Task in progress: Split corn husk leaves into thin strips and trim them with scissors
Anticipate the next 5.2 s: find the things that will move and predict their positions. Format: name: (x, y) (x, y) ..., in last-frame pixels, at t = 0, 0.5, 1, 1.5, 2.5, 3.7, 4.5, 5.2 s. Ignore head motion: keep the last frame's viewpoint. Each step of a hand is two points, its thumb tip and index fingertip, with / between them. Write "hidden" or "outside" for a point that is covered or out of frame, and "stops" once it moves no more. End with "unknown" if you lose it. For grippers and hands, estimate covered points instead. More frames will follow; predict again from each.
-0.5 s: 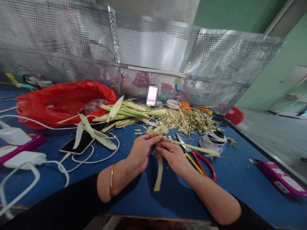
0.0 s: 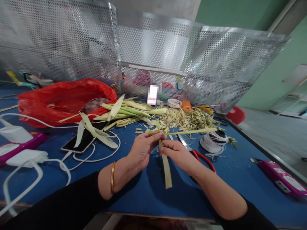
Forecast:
knotted corn husk strips: (160, 135) (159, 134) (161, 133) (159, 134) (157, 134) (163, 136) (158, 135) (155, 130)
left hand: (163, 134)/(161, 133) (162, 133)/(161, 133) (164, 132)/(165, 132) (166, 135)/(164, 136) (164, 134)/(165, 140) (164, 138)/(166, 139) (161, 133)/(160, 137) (156, 126)/(157, 131)
right hand: (160, 149)/(164, 155) (159, 149)/(164, 157) (173, 130)/(172, 133) (170, 135)/(169, 141) (166, 136)/(165, 139) (164, 136)/(168, 146) (163, 140)/(165, 149) (190, 125)/(187, 122)

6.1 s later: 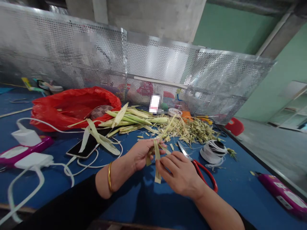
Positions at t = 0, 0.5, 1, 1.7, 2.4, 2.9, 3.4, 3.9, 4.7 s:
knotted corn husk strips: (157, 144) (157, 145) (163, 147) (166, 146) (159, 141) (166, 145) (168, 147) (163, 142) (164, 145)
left hand: (162, 141)/(163, 143) (163, 141)/(164, 141) (167, 141)/(169, 145) (166, 146)/(168, 143) (163, 140)/(162, 138) (169, 148)/(169, 145) (174, 153)/(174, 154) (165, 141)/(163, 141) (170, 147)/(171, 146)
right hand: (161, 168)/(155, 165) (157, 163)/(150, 160) (171, 147)/(169, 148) (171, 143)/(174, 150) (167, 147)/(165, 145) (172, 147)/(166, 148) (172, 144)/(173, 150) (167, 146)/(169, 143) (171, 143)/(171, 151)

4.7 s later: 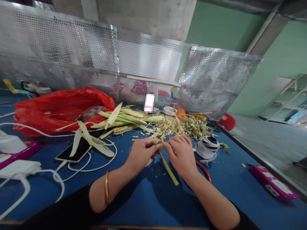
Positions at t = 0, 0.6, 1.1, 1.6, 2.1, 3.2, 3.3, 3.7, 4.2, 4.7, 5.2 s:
knotted corn husk strips: (158, 144) (159, 145) (156, 143) (158, 144) (158, 145) (169, 167) (169, 167) (168, 170) (163, 161) (167, 165) (165, 166)
left hand: (163, 145)/(164, 145) (163, 147)/(162, 150) (158, 141)/(155, 142) (159, 144)/(157, 144) (161, 147)/(158, 147) (171, 172)/(172, 178) (171, 173)/(172, 179) (169, 174)/(167, 181) (166, 158)/(165, 155) (170, 167)/(171, 162) (168, 166)/(170, 162)
right hand: (165, 142)/(165, 150) (164, 143)/(166, 148) (172, 151)/(165, 148) (169, 142)/(171, 149) (166, 145)/(168, 152) (163, 143)/(166, 149) (162, 143)/(165, 149) (162, 151)/(164, 153) (167, 144)/(167, 148) (163, 153)/(164, 155) (167, 142)/(168, 147)

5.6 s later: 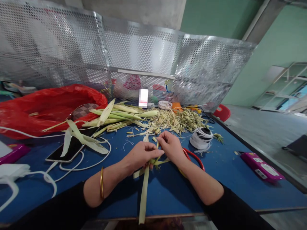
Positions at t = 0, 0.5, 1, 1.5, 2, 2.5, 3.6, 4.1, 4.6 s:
knotted corn husk strips: (153, 162) (154, 144) (152, 146) (153, 147) (157, 151) (158, 154) (157, 146) (155, 145) (153, 142)
left hand: (164, 153)/(157, 159) (156, 144)/(156, 142) (153, 146)/(154, 144) (152, 145)/(157, 144) (158, 149)/(155, 145) (159, 153)/(154, 149) (162, 147)/(161, 151) (162, 148)/(159, 154) (159, 144)/(157, 148)
right hand: (158, 138)/(160, 142) (160, 134)/(160, 137) (156, 142)/(156, 144) (154, 142)/(156, 144) (154, 139)/(153, 148) (155, 144)/(158, 147) (164, 132)/(162, 132) (158, 136)/(163, 143) (166, 129)/(166, 133)

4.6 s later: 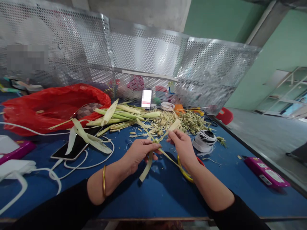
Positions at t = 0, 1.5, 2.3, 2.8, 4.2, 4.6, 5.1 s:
left hand: (162, 145)/(160, 149) (157, 137)/(157, 140) (159, 141)/(156, 142) (156, 136)/(155, 140) (161, 145)/(162, 149) (163, 145)/(161, 151) (162, 152)/(161, 157)
right hand: (169, 130)/(169, 134) (149, 153)/(154, 163) (158, 145)/(163, 150) (162, 143)/(166, 148) (161, 138)/(165, 144) (161, 137)/(166, 144) (157, 143)/(157, 143)

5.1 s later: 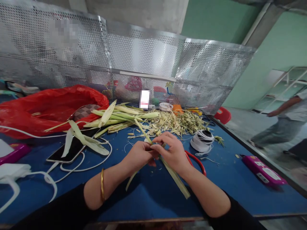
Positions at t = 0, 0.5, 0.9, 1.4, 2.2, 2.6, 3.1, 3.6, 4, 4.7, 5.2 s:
knotted corn husk strips: (153, 148) (154, 147) (155, 148) (150, 139) (150, 135) (152, 136) (152, 139) (151, 138) (150, 137) (153, 140) (155, 146)
left hand: (160, 153)/(159, 158) (158, 157)/(159, 162) (158, 157)/(159, 163) (154, 136)/(153, 142) (153, 136)/(154, 134) (156, 140)/(155, 136) (155, 140)/(153, 136) (155, 140)/(152, 137) (152, 139)/(150, 134) (156, 141)/(152, 138) (161, 146)/(160, 148)
right hand: (155, 144)/(155, 144) (154, 147)/(156, 149) (156, 144)/(157, 147) (158, 140)/(161, 144) (160, 140)/(159, 141) (152, 146)/(155, 153) (152, 150)/(157, 157) (151, 150)/(156, 156) (158, 141)/(159, 146) (156, 144)/(157, 152) (157, 140)/(160, 145)

